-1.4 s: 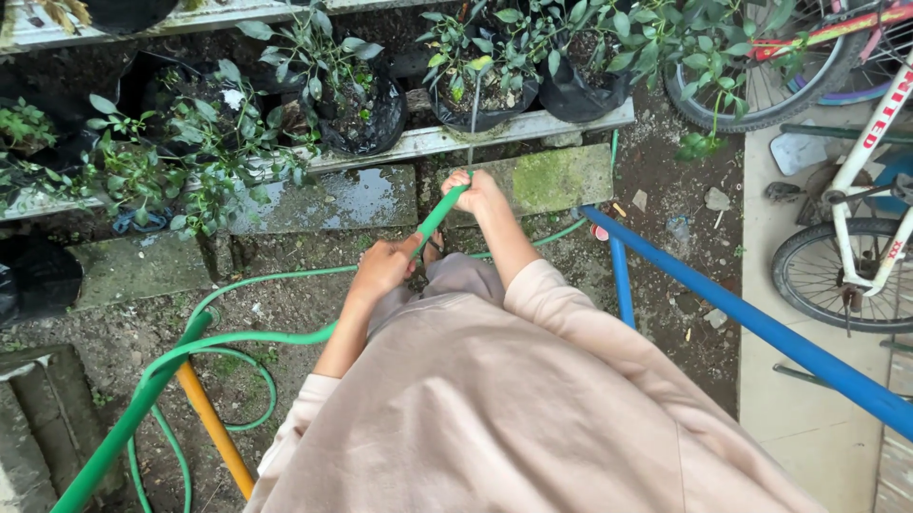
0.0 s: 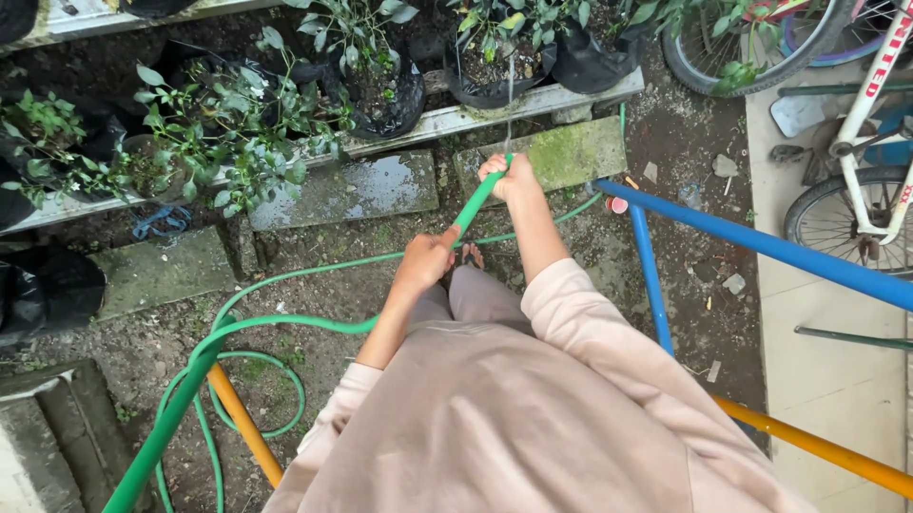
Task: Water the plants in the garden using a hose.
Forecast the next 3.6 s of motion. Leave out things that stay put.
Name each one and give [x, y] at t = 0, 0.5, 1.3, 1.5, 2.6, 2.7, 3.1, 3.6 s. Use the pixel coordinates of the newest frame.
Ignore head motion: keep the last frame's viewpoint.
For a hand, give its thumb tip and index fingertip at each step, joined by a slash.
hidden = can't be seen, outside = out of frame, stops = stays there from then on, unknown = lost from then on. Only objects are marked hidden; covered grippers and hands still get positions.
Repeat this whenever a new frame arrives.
green garden hose: [472, 207] [502, 218] [522, 232] [535, 224] [600, 185] [615, 178] [600, 172] [597, 173]
left hand: [455, 226]/[449, 264] [483, 239]/[477, 269] [502, 249]/[490, 276] [516, 237]/[497, 270] [592, 198]/[569, 230] [613, 189]/[583, 224] [597, 184]/[574, 224] [597, 183]/[577, 220]
right hand: [506, 151]/[505, 156] [543, 159]/[536, 172] [567, 186]/[560, 190] [575, 182]/[574, 184] [630, 140]/[637, 147] [642, 132]/[651, 140] [628, 129]/[632, 137] [623, 134]/[627, 138]

